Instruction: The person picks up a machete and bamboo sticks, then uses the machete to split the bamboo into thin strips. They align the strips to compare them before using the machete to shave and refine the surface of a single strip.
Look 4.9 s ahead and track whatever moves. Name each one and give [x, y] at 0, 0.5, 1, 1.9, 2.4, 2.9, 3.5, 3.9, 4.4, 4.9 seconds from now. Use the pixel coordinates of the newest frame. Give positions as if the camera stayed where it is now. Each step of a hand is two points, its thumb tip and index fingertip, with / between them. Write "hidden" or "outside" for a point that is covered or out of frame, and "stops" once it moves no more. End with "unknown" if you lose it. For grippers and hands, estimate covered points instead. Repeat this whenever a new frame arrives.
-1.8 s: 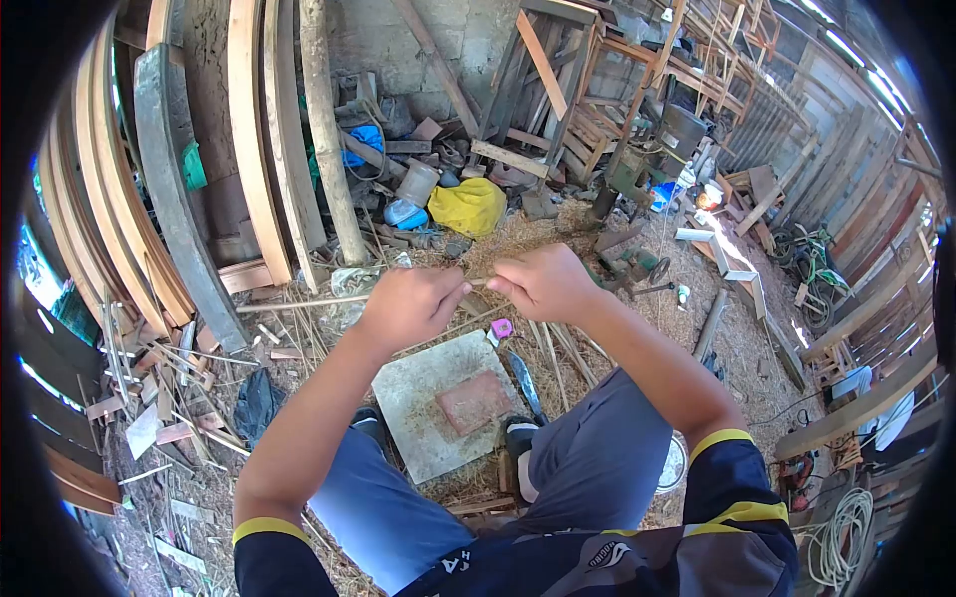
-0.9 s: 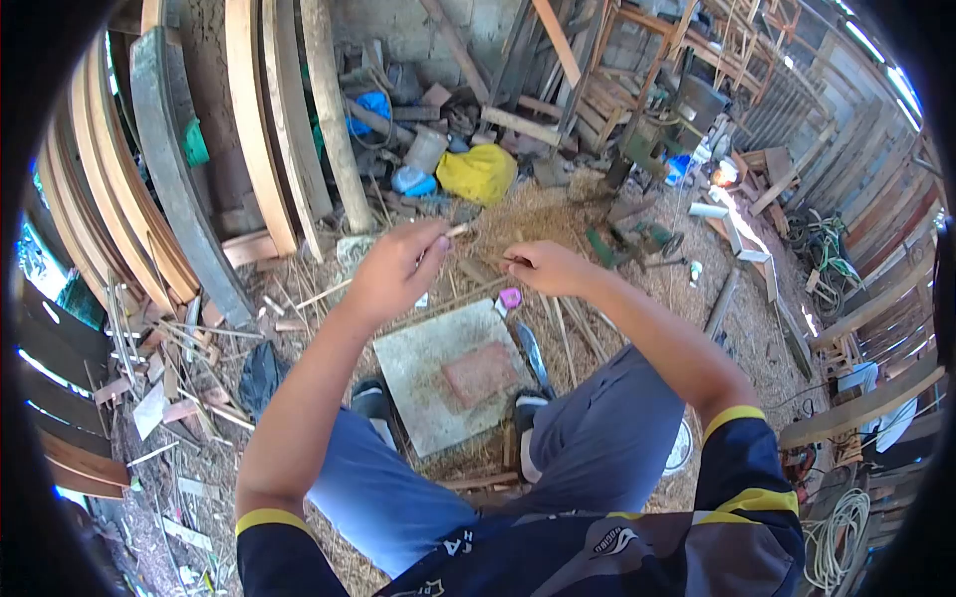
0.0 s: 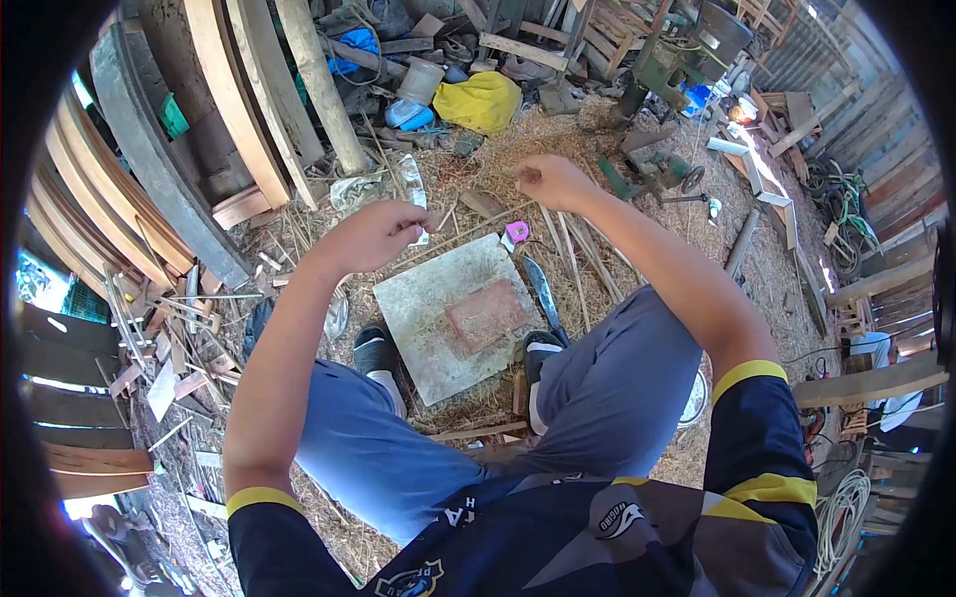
machete with black handle: [545, 298] [545, 298] [545, 298] [544, 297] [555, 281] [599, 82] [480, 97] [456, 101] [451, 116] [394, 182]
long thin bamboo strip: [435, 224] [451, 247] [464, 279] [477, 262] [466, 257] [444, 249] [368, 261] [389, 215] [437, 216] [409, 291]
left hand: [422, 234]/[429, 229] [456, 253]/[460, 245] [475, 287]/[483, 283] [482, 268]/[490, 264] [498, 228]/[503, 225] [492, 163]/[504, 179] [399, 160]/[414, 182] [414, 182]/[421, 189] [461, 203]/[467, 198] [427, 189]/[445, 211]
right hand: [520, 185]/[519, 175] [556, 165]/[545, 160] [565, 288]/[565, 288] [556, 335]/[566, 324] [575, 309]/[589, 302] [638, 177]/[652, 161] [510, 168]/[527, 156] [495, 141]/[487, 154] [493, 145]/[480, 167] [500, 205]/[516, 183]

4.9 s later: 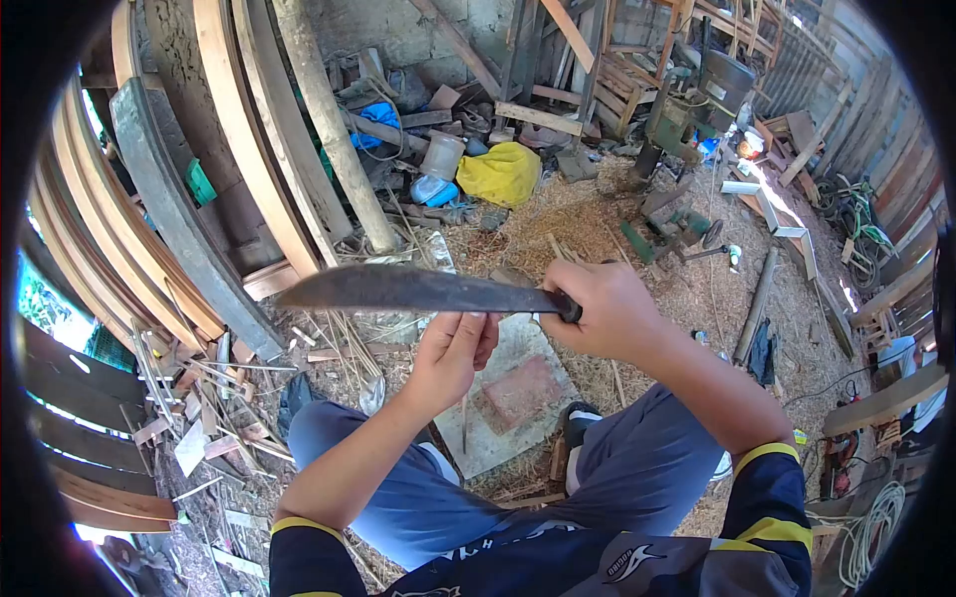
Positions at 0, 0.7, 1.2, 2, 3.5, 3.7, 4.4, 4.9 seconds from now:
machete with black handle: [441, 293] [445, 327] [446, 329] [456, 336] [564, 254] [593, 272] [658, 275] [604, 242]
long thin bamboo strip: [465, 400] [461, 416] [460, 419] [476, 421] [474, 344] [476, 361] [492, 512] [547, 375]
left hand: [476, 304]/[493, 322] [472, 319]/[488, 339] [473, 317]/[493, 334] [488, 322]/[502, 319] [472, 280]/[479, 301] [481, 277]/[485, 298] [547, 371]/[544, 417] [601, 225]/[618, 264]
right hand: [544, 315]/[558, 293] [534, 325]/[548, 304] [533, 325]/[547, 303] [549, 311]/[554, 296] [630, 315]/[647, 314] [633, 344]/[651, 354] [731, 384]/[730, 389] [681, 333]/[717, 336]

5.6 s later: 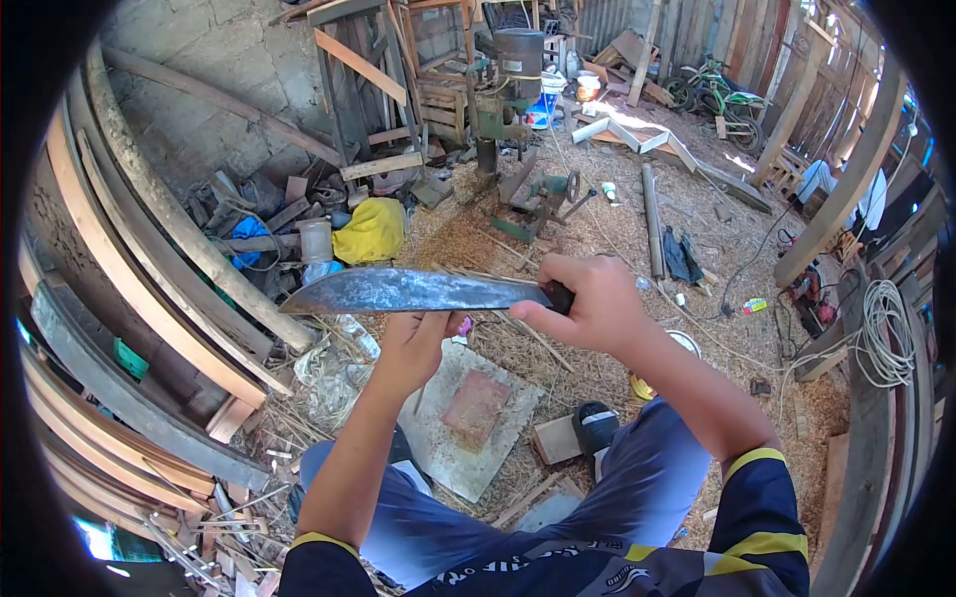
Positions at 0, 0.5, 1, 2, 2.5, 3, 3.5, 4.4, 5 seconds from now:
machete with black handle: [441, 291] [431, 301] [431, 302] [423, 322] [475, 278] [473, 267] [433, 353] [437, 343] [438, 316]
long thin bamboo strip: [423, 388] [424, 404] [422, 411] [446, 411] [458, 411] [441, 421] [435, 432] [436, 441] [430, 433]
left hand: [444, 291]/[457, 310] [447, 300]/[461, 311] [451, 306]/[466, 322] [450, 326]/[464, 330] [442, 326]/[456, 351] [435, 323]/[448, 343] [458, 335]/[469, 336] [467, 347]/[480, 346] [450, 402]/[461, 405]
right hand: [516, 316]/[554, 295] [502, 326]/[545, 304] [500, 324]/[547, 305] [487, 340]/[538, 310] [545, 277]/[576, 271] [538, 309]/[571, 301] [493, 372]/[540, 341] [500, 365]/[546, 335] [560, 250]/[588, 267]

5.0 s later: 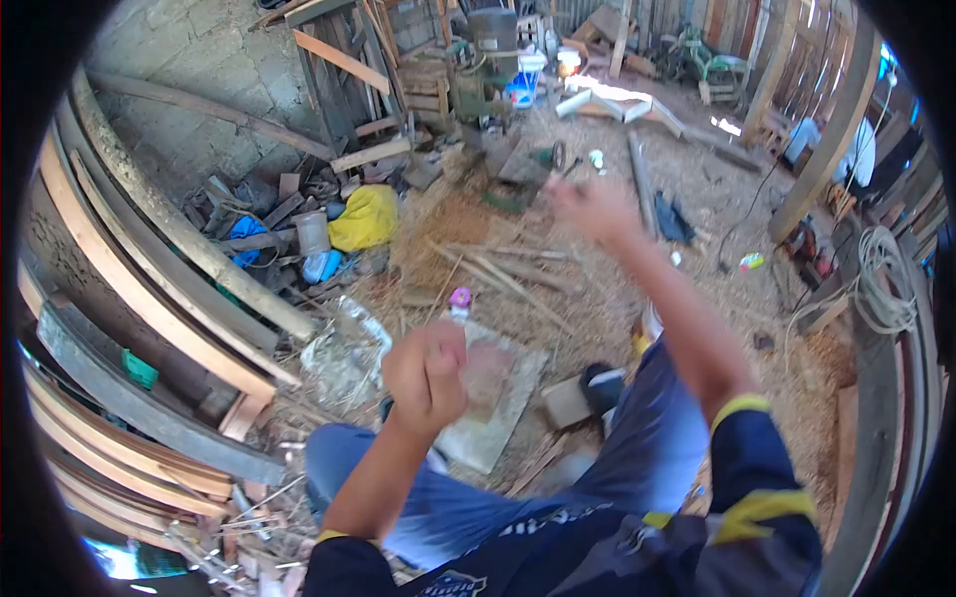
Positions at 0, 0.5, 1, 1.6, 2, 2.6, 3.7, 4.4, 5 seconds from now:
machete with black handle: [429, 261] [429, 240] [418, 307] [421, 304] [423, 316] [522, 159] [413, 306] stops
left hand: [444, 331]/[456, 337] [418, 274]/[432, 286] [445, 291]/[454, 290] [448, 300]/[460, 295] [452, 313]/[462, 302] [401, 301]/[423, 324] [431, 303]/[439, 294] [429, 302]/[443, 306] [431, 305]/[443, 311]
right hand: [542, 198]/[572, 216] [503, 265]/[539, 259] [482, 315]/[524, 287] [485, 313]/[528, 283] [486, 320]/[530, 287] [563, 194]/[587, 212] [471, 314]/[518, 285] stops

